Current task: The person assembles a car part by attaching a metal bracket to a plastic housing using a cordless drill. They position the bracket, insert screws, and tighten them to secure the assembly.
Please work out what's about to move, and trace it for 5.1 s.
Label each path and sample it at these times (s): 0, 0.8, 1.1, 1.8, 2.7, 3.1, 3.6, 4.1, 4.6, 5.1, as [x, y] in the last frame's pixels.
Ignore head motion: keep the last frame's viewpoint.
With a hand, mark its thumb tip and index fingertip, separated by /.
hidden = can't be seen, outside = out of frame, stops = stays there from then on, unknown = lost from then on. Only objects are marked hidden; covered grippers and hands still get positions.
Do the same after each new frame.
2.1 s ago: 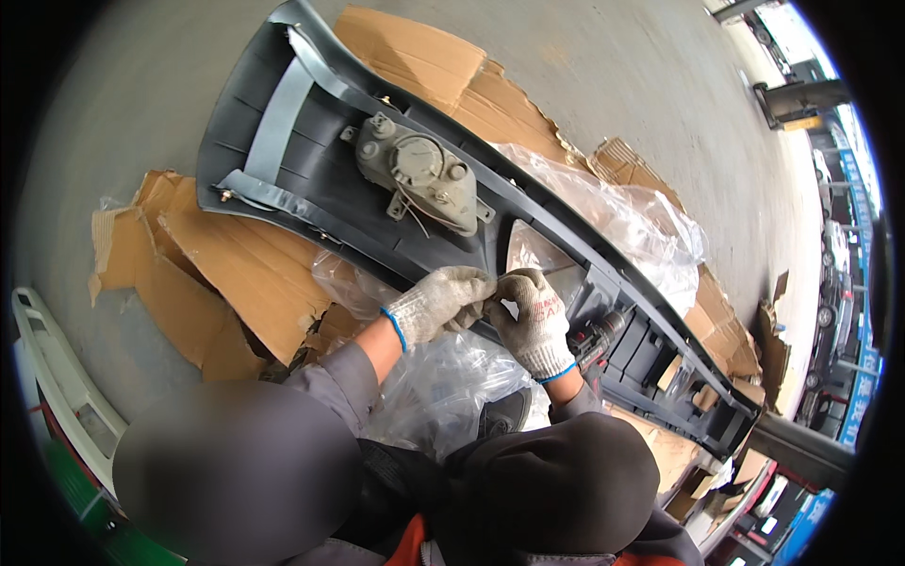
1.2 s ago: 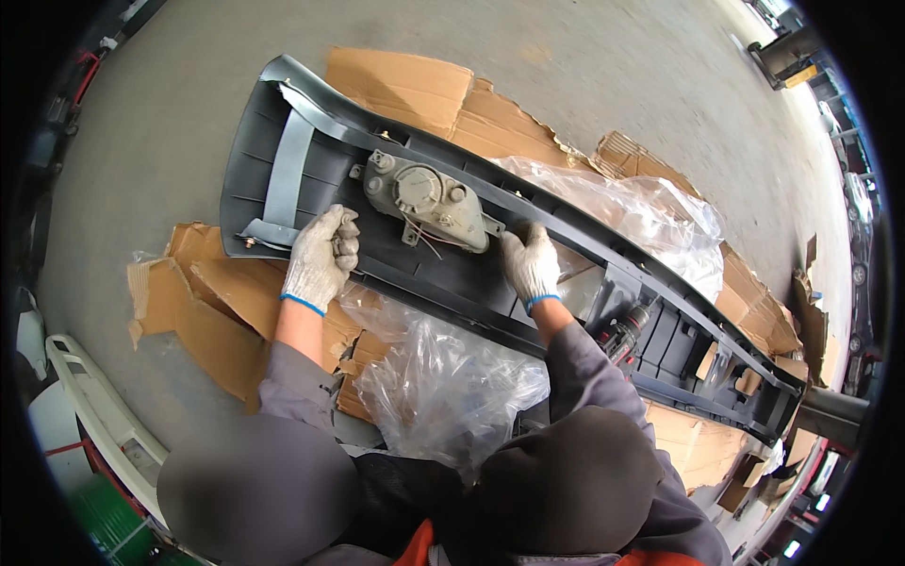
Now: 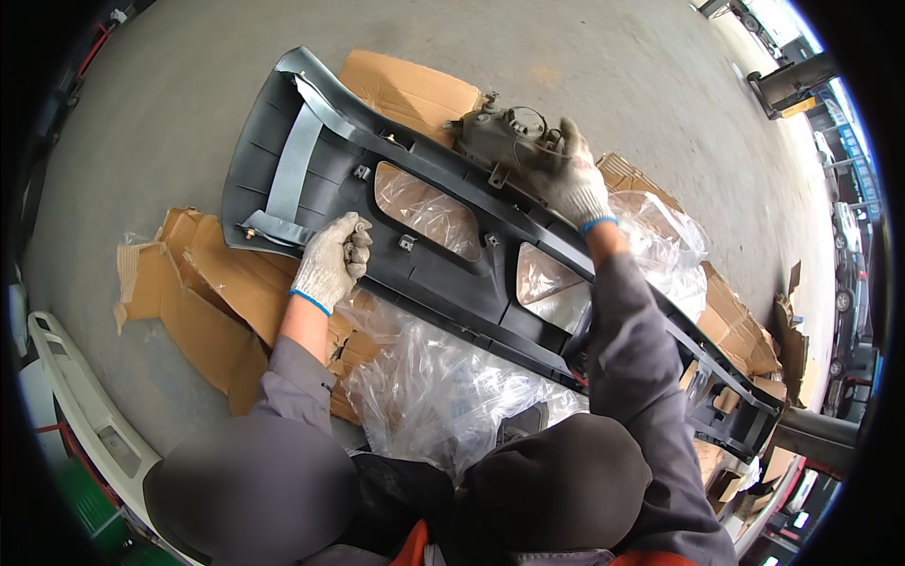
left hand: [352, 212]/[362, 225] [355, 213]/[364, 228] [355, 215]/[364, 228] [360, 212]/[369, 226] [362, 214]/[370, 227] [360, 214]/[371, 226] [354, 216]/[367, 226] [349, 215]/[367, 225] [352, 213]/[369, 219] [327, 210]/[342, 218]
right hand: [533, 160]/[565, 123] [490, 236]/[489, 254] [491, 238]/[489, 255] [491, 238]/[489, 256] [516, 261]/[511, 269] [460, 254]/[455, 268] [413, 243]/[419, 249] [409, 243]/[413, 253] [432, 251]/[437, 258] [406, 264]/[397, 251]

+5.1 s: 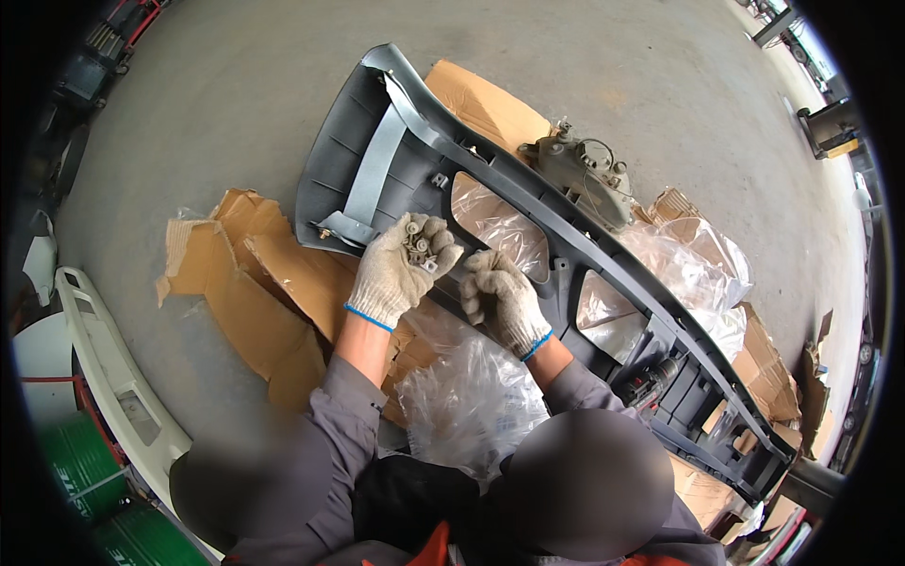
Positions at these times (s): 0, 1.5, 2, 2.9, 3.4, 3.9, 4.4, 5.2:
handful of screws and metal clips: [420, 250] [510, 279] hidden hidden hidden hidden hidden hidden
small metal clip nut: hidden hidden [559, 294] [552, 274] stops
left hand: [402, 215]/[419, 226] [493, 265]/[509, 280] [545, 280]/[547, 293] [532, 276]/[537, 287] [540, 280]/[541, 291] [542, 276]/[542, 286] [543, 279]/[542, 279] [537, 279]/[538, 276]
right hand: [480, 280]/[472, 266] [512, 313]/[523, 283] [559, 306]/[562, 285] [559, 277]/[561, 271] [556, 275]/[556, 270] [554, 275]/[554, 270] [552, 275]/[554, 269] [559, 279]/[564, 272]

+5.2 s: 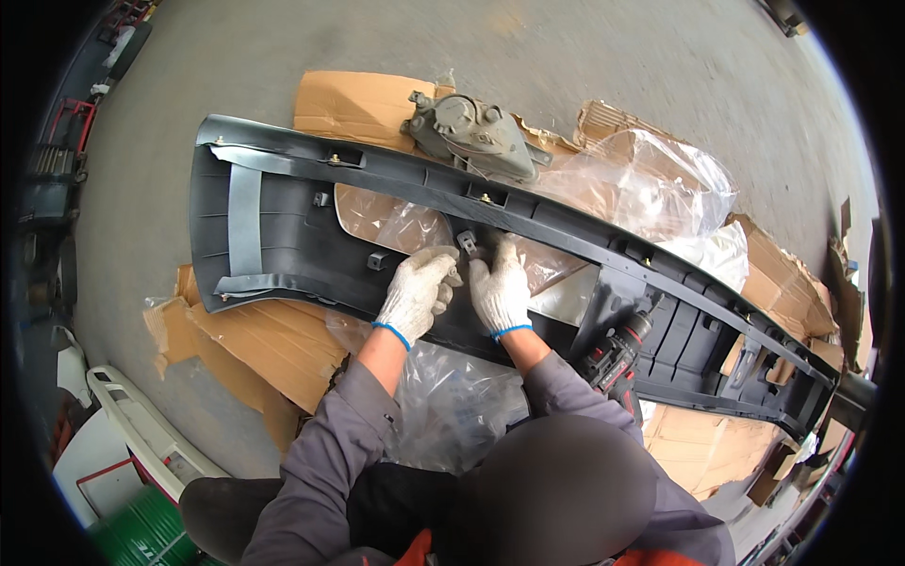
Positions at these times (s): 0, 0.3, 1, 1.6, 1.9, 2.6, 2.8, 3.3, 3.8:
small metal clip nut: hidden hidden hidden hidden hidden hidden hidden [439, 279] [453, 263]
left hand: [450, 260]/[456, 255] [455, 263]/[452, 237] [455, 267]/[458, 235] [415, 248]/[436, 238] [410, 242]/[438, 231] [405, 244]/[451, 239] [407, 247]/[452, 241] [409, 249]/[446, 241] [433, 254]/[451, 256]
right hand: [479, 252]/[487, 241] [466, 253]/[471, 264] [460, 241]/[468, 254] [461, 269]/[462, 255] [449, 293]/[454, 273] [441, 304]/[435, 286] [442, 305]/[438, 285] [449, 287]/[449, 275] [469, 268]/[459, 270]

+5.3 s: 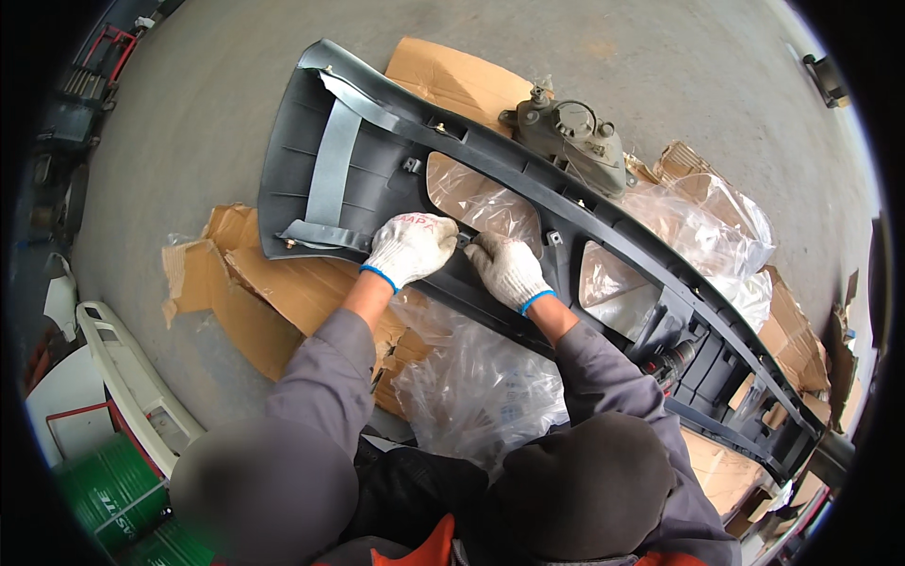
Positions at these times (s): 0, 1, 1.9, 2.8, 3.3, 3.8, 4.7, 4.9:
grey fog lamp housing: [570, 141] [570, 141] [570, 141] [570, 141] [570, 141] [563, 125] [474, 198] [471, 198]
handful of screws and metal clips: hidden hidden hidden [443, 214] [376, 214] [377, 215] [356, 201] [364, 200]
left hand: [451, 240]/[447, 235] [451, 242]/[447, 235] [450, 243]/[447, 238] [407, 185]/[438, 164] [354, 192]/[372, 182] [356, 186]/[372, 183] [336, 170]/[356, 166] [346, 172]/[363, 166]
right hand: [470, 252]/[478, 253] [472, 247]/[478, 253] [467, 266]/[473, 258] [464, 96]/[459, 89] [572, 117]/[595, 84] [566, 140]/[576, 92] [486, 220]/[485, 160] [483, 222]/[484, 163]

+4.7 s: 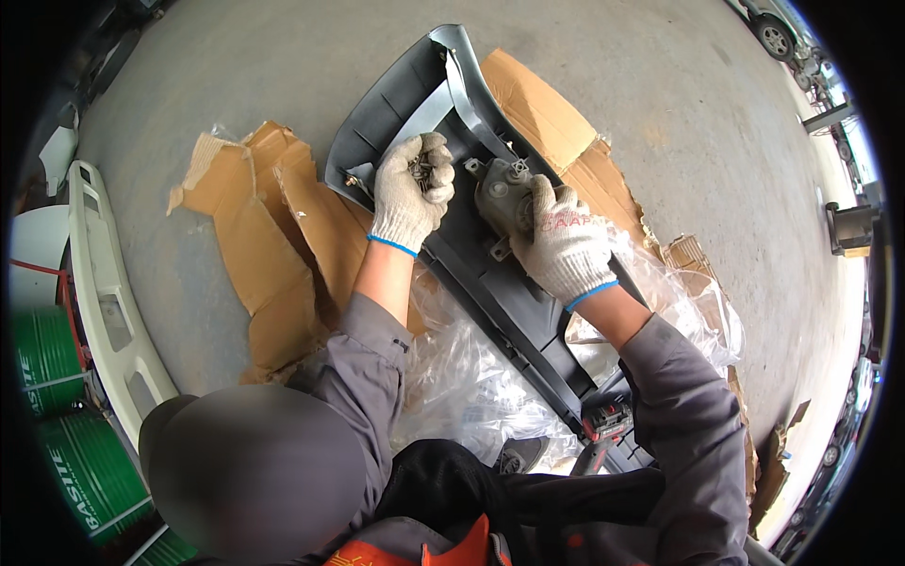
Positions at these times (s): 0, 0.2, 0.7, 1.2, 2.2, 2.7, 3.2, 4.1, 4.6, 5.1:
black and red cordless drill: [607, 426] [607, 426] [607, 426] [607, 426] [607, 426] [607, 426] [607, 426] [602, 419] [682, 441] [647, 392]
handful of screws and metal clips: [420, 171] [426, 173] [427, 181] [430, 183] [441, 179] [474, 179] [511, 202] hidden hidden hidden
small metal screw: hidden hidden hidden hidden hidden hidden [544, 166] [588, 335] [584, 324] [576, 311]
left hand: [415, 137]/[435, 142] [421, 142]/[440, 145] [422, 147]/[441, 150] [424, 153]/[442, 151] [421, 141]/[453, 134] [440, 139]/[491, 124] [497, 150]/[532, 168] [580, 328]/[584, 338] [577, 318]/[578, 327] [566, 304]/[575, 316]
right hand: [524, 234]/[543, 185] [520, 234]/[540, 188] [511, 236]/[536, 184] [501, 239]/[532, 181] [505, 215]/[532, 185] [503, 200]/[507, 170] [557, 168]/[566, 158] [578, 436]/[619, 426] [657, 467]/[672, 447] [616, 425]/[627, 390]

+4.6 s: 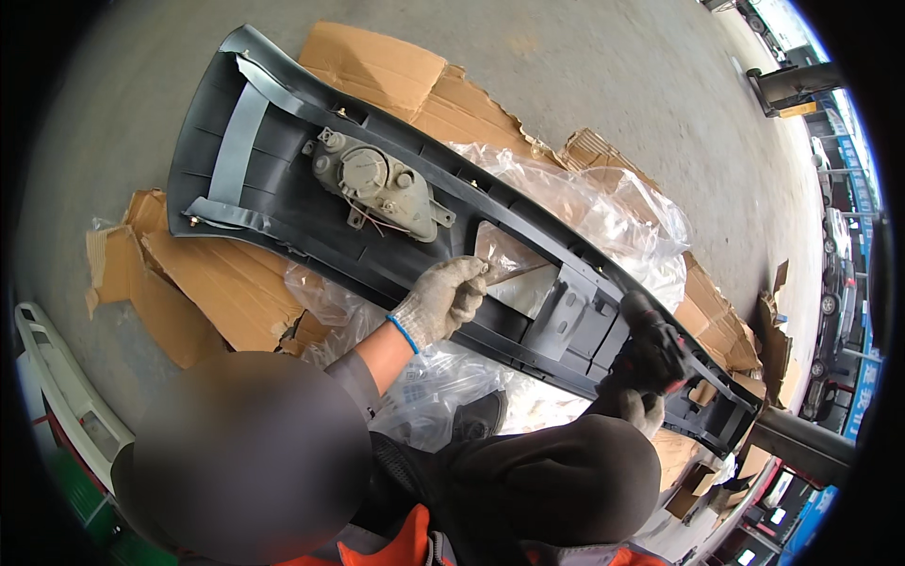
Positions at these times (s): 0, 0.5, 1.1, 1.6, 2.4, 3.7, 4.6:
black and red cordless drill: [649, 354] [581, 318] [553, 324] [555, 323] [519, 275] [482, 210] [467, 209]
small metal screw: [488, 263] [476, 252] [480, 261] [482, 262] [461, 231] [457, 221] [459, 223]
left hand: [478, 260]/[484, 269] [461, 249]/[477, 258] [467, 251]/[480, 263] [472, 255]/[483, 266] [461, 235]/[466, 243] [452, 222]/[459, 238] [455, 226]/[461, 240]
right hand: [629, 390]/[641, 362] [559, 362]/[559, 320] [532, 371]/[532, 326] [538, 366]/[535, 328] [514, 322]/[511, 290] [499, 259]/[501, 244] [490, 255]/[495, 235]

